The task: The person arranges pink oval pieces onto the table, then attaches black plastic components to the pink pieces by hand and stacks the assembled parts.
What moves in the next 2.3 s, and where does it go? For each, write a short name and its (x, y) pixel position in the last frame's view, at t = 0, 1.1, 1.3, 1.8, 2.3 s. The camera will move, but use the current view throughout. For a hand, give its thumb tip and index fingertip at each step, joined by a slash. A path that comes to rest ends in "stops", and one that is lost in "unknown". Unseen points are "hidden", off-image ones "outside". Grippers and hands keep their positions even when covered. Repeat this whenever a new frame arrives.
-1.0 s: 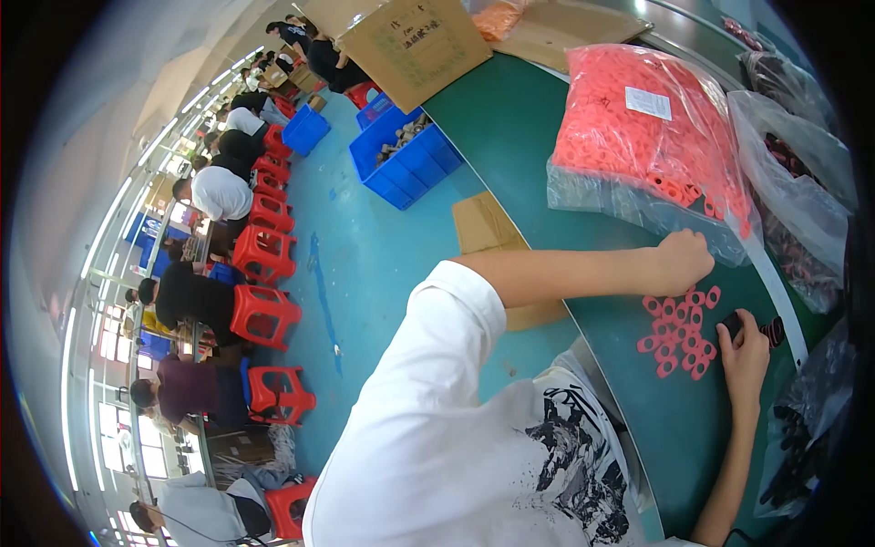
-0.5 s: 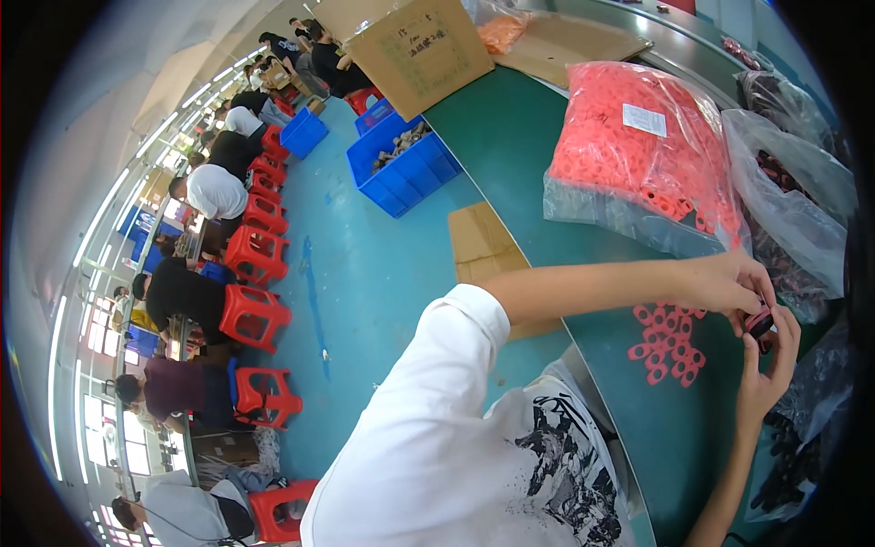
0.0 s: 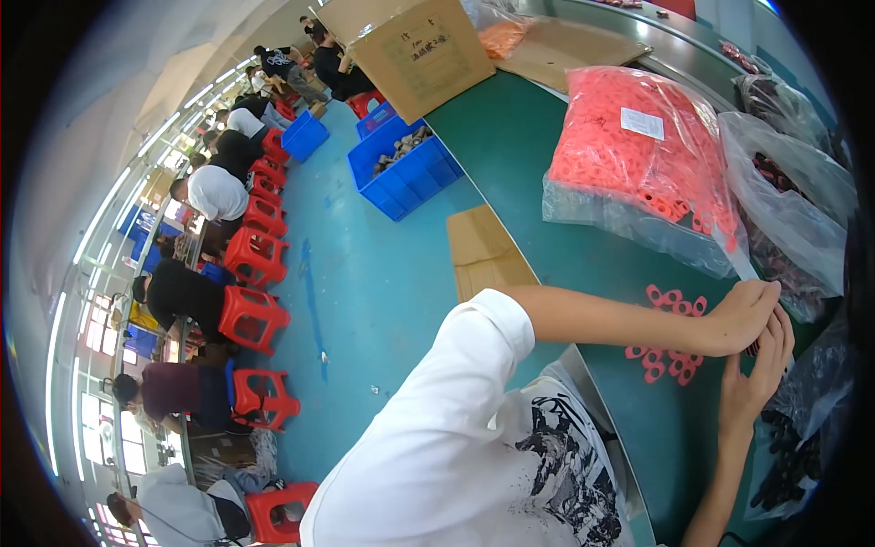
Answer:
black oval plastic component: hidden (765, 327) (767, 331) (771, 339) (775, 349)
left hand: (776, 279)/(765, 316) (777, 268)/(783, 321) (776, 298)/(780, 335) (758, 297)/(766, 324) (806, 300)/(789, 299)
right hand: (742, 337)/(759, 313) (768, 348)/(800, 313) (758, 360)/(791, 300) (747, 380)/(781, 314) unknown

